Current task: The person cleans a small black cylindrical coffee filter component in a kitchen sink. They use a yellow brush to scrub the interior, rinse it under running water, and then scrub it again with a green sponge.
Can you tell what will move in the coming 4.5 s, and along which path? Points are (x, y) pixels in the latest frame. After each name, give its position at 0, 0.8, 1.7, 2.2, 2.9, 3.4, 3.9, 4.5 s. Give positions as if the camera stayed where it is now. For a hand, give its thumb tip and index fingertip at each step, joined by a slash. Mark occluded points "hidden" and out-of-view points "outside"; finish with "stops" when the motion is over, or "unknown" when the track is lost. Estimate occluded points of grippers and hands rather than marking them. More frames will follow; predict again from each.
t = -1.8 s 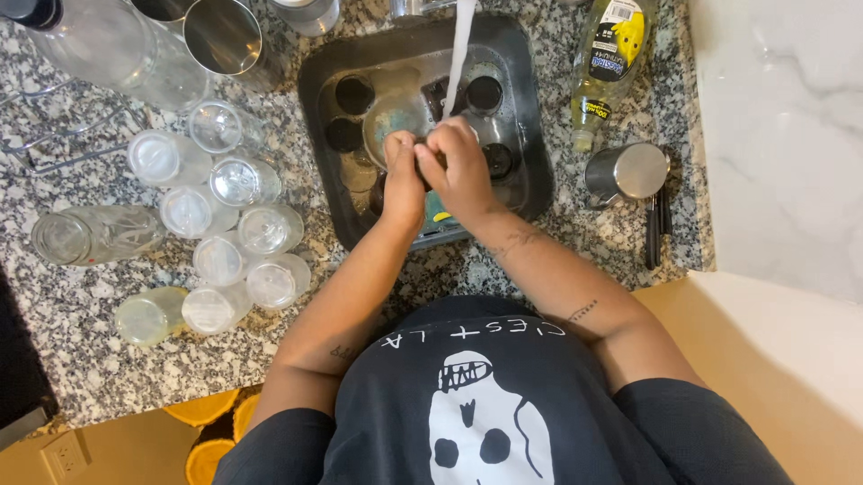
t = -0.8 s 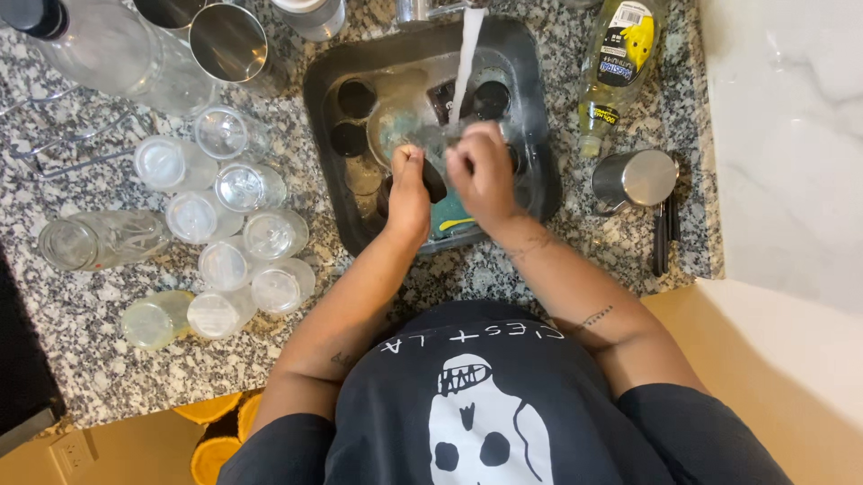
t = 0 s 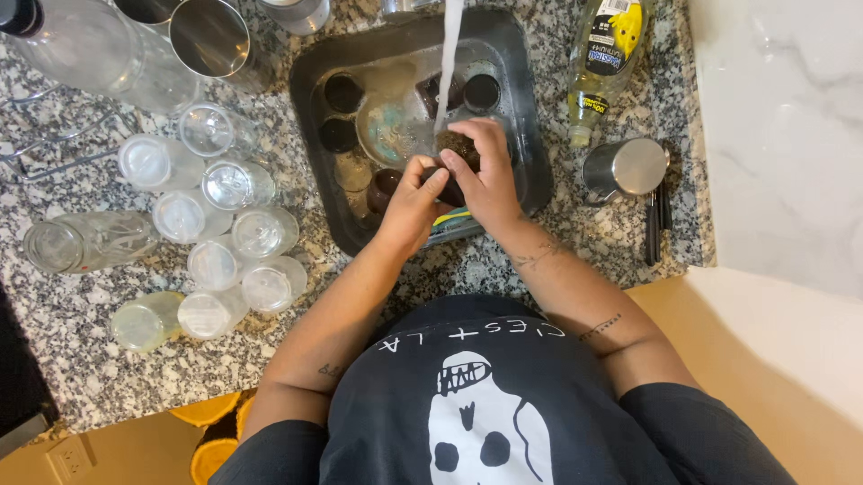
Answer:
round black lid-like filter part: (446, 186) (437, 166) (422, 174) (415, 157) (422, 169) (416, 160) (409, 160) (423, 177)
dark steel wool scourer: (457, 148) (471, 147) (453, 147) (479, 140) (455, 173) (458, 173) (456, 155) (448, 147)
left hand: (443, 171)/(437, 173) (407, 141)/(448, 133) (406, 146)/(432, 137) (385, 140)/(425, 135) (399, 149)/(412, 144) (381, 138)/(395, 133) (382, 134)/(400, 126) (414, 134)/(424, 150)
right hand: (445, 150)/(451, 126) (466, 143)/(466, 133) (436, 163)/(436, 166) (474, 135)/(475, 125) (436, 172)/(430, 170) (448, 174)/(445, 170) (448, 150)/(444, 144) (435, 143)/(430, 145)

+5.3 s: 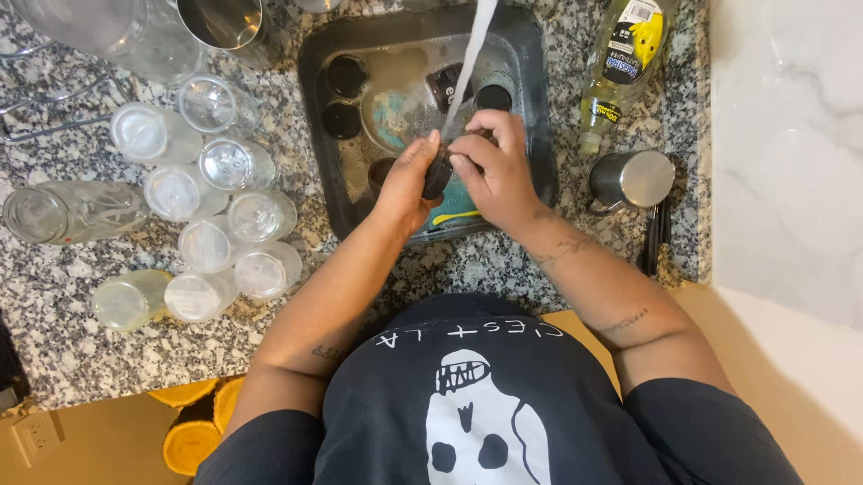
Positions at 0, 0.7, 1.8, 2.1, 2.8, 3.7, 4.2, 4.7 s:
round black lid-like filter part: (437, 175) (432, 169) (431, 147) (452, 121) (436, 148) (444, 165) (443, 162) (425, 136)
dark steel wool scourer: (472, 143) (489, 142) (502, 130) (514, 143) (495, 145) (478, 146) (478, 149) (487, 96)
left hand: (434, 129)/(440, 154) (432, 141)/(421, 144) (429, 117)/(417, 121) (457, 87)/(446, 93) (428, 117)/(422, 123) (437, 134)/(431, 140) (443, 131)/(440, 132) (397, 103)/(426, 109)
right hand: (455, 152)/(455, 153) (466, 155)/(464, 151) (486, 138)/(487, 142) (498, 146)/(498, 148) (480, 136)/(481, 139) (457, 150)/(460, 157) (468, 140)/(469, 139) (465, 98)/(474, 89)

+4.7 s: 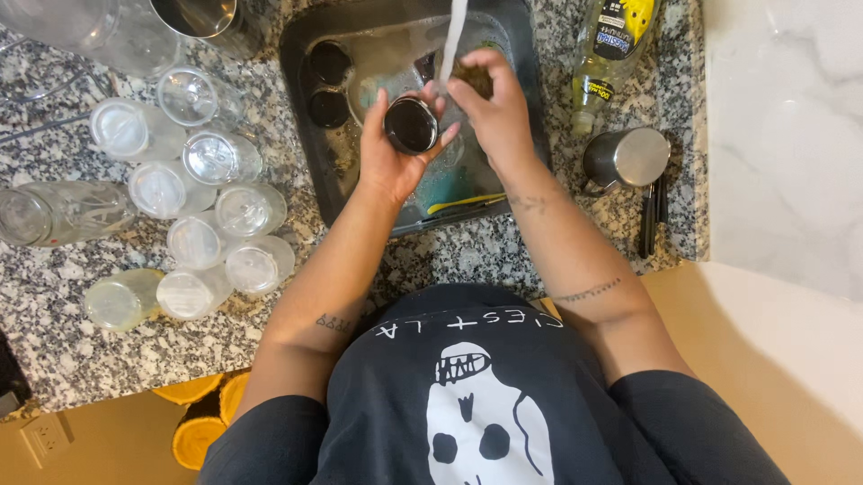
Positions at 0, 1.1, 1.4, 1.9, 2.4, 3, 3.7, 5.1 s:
round black lid-like filter part: (411, 125) (401, 133) (393, 142) (400, 151) (395, 139) (391, 119) (395, 121) (405, 154)
dark steel wool scourer: (472, 81) (419, 121) (414, 136) (417, 149) (412, 144) (407, 137) (408, 161) hidden
left hand: (381, 92)/(411, 97) (374, 107)/(409, 92) (357, 114)/(397, 107) (385, 115)/(405, 118) (384, 107)/(402, 109) (384, 85)/(401, 85) (385, 90)/(405, 98) (406, 131)/(413, 107)
right hand: (449, 84)/(458, 74) (414, 108)/(416, 105) (412, 144)/(411, 128) (416, 150)/(422, 150) (411, 150)/(409, 155) (398, 141)/(393, 124) (392, 169)/(383, 143) (420, 139)/(421, 139)

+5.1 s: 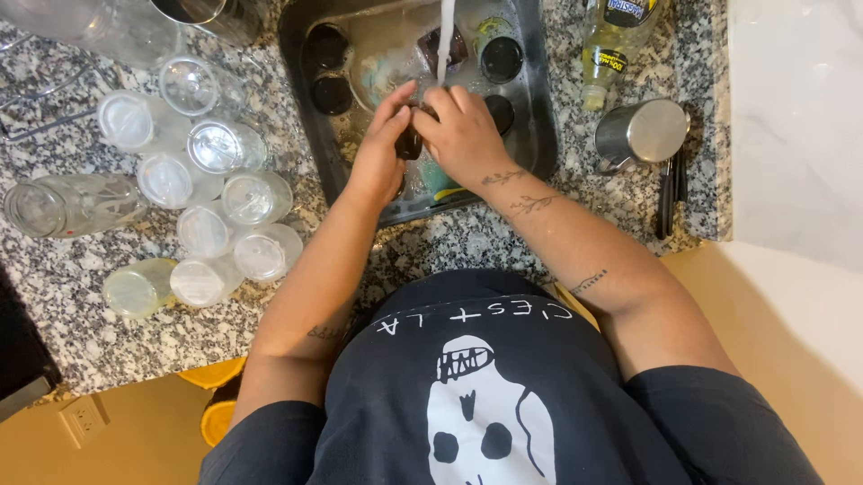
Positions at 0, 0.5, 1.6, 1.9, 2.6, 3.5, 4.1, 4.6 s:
round black lid-like filter part: (409, 135) (418, 136) (376, 124) (377, 136) (398, 125) (400, 114) (394, 115) (402, 118)
green sponge: (440, 179) (440, 179) (436, 173) (446, 176) (411, 139) (425, 134) (416, 150) (422, 136)
left hand: (408, 111)/(415, 85) (414, 88)/(427, 86) (337, 93)/(381, 84) (341, 113)/(378, 101) (382, 100)/(394, 91) (386, 92)/(395, 88) (375, 90)/(386, 90) (392, 95)/(401, 93)
right hand: (424, 118)/(424, 118) (415, 126)/(411, 110) (452, 163)/(443, 160) (461, 163)/(456, 166) (435, 141)/(406, 124) (436, 143)/(419, 128) (407, 157)/(404, 148) (429, 137)/(416, 134)

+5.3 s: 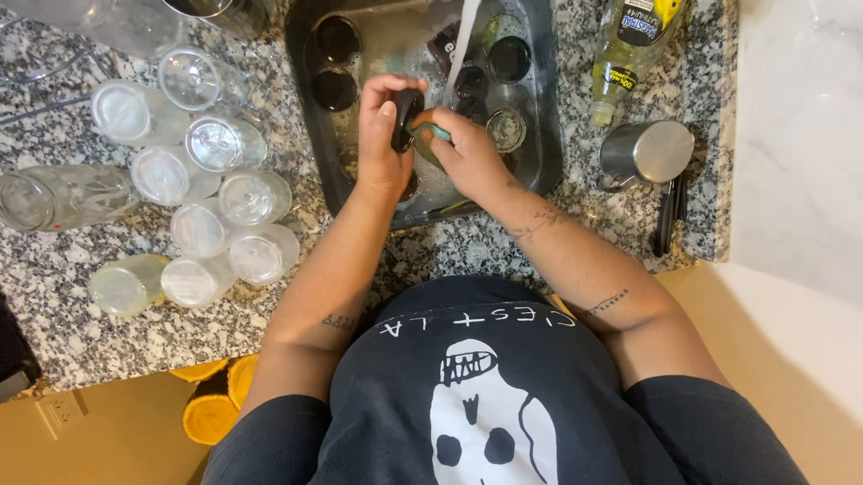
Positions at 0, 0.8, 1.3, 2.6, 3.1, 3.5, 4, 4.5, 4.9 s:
round black lid-like filter part: (406, 119) (396, 135) (403, 132) (400, 137) (397, 135) (400, 126) (386, 106) (359, 116) (368, 135)
green sponge: (433, 137) (413, 123) (416, 128) (424, 136) (427, 176) (419, 137) (424, 144) (449, 128) (449, 130)
left hand: (391, 105)/(403, 90) (366, 96)/(385, 101) (382, 104)/(414, 109) (381, 111)/(407, 107) (363, 122)/(406, 104) (373, 119)/(408, 95) (352, 102)/(389, 72) (307, 106)/(365, 75) (322, 128)/(377, 104)
right hand: (424, 135)/(414, 126) (443, 125)/(414, 122) (426, 131)/(423, 134) (419, 131)/(414, 134) (413, 153)/(415, 162) (445, 135)/(432, 141) (409, 148)/(407, 118) (442, 130)/(429, 102) (443, 112)/(436, 132)

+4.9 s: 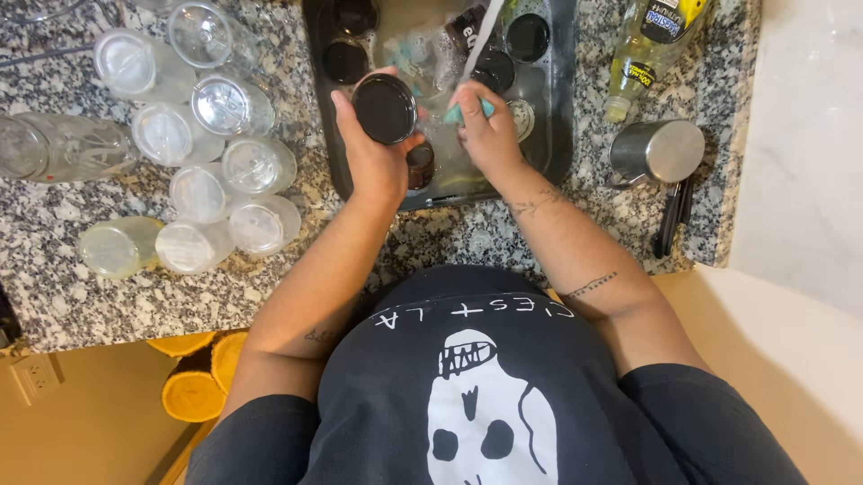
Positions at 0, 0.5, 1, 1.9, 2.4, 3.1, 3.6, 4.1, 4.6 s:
round black lid-like filter part: (384, 109) (404, 107) (428, 107) (419, 107) (422, 104) (430, 106) (426, 108) stops
green sponge: (465, 112) (458, 129) (439, 142) (439, 130) (452, 143) (447, 136) (441, 137) (441, 128) (430, 127)
left hand: (338, 96)/(395, 77) (391, 107)/(411, 70) (424, 89)/(440, 84) (412, 80)/(425, 78) (412, 74)/(431, 76) (425, 77)/(445, 89) (417, 77)/(439, 85) (423, 83)/(438, 83) (413, 84)/(430, 86)
right hand: (461, 92)/(452, 113) (447, 139)/(444, 105) (450, 141)/(428, 124) (459, 133)/(430, 107) (470, 124)/(435, 116) (436, 145)/(419, 131) (437, 144)/(419, 130) (453, 142)/(437, 118) (418, 141)/(416, 123)

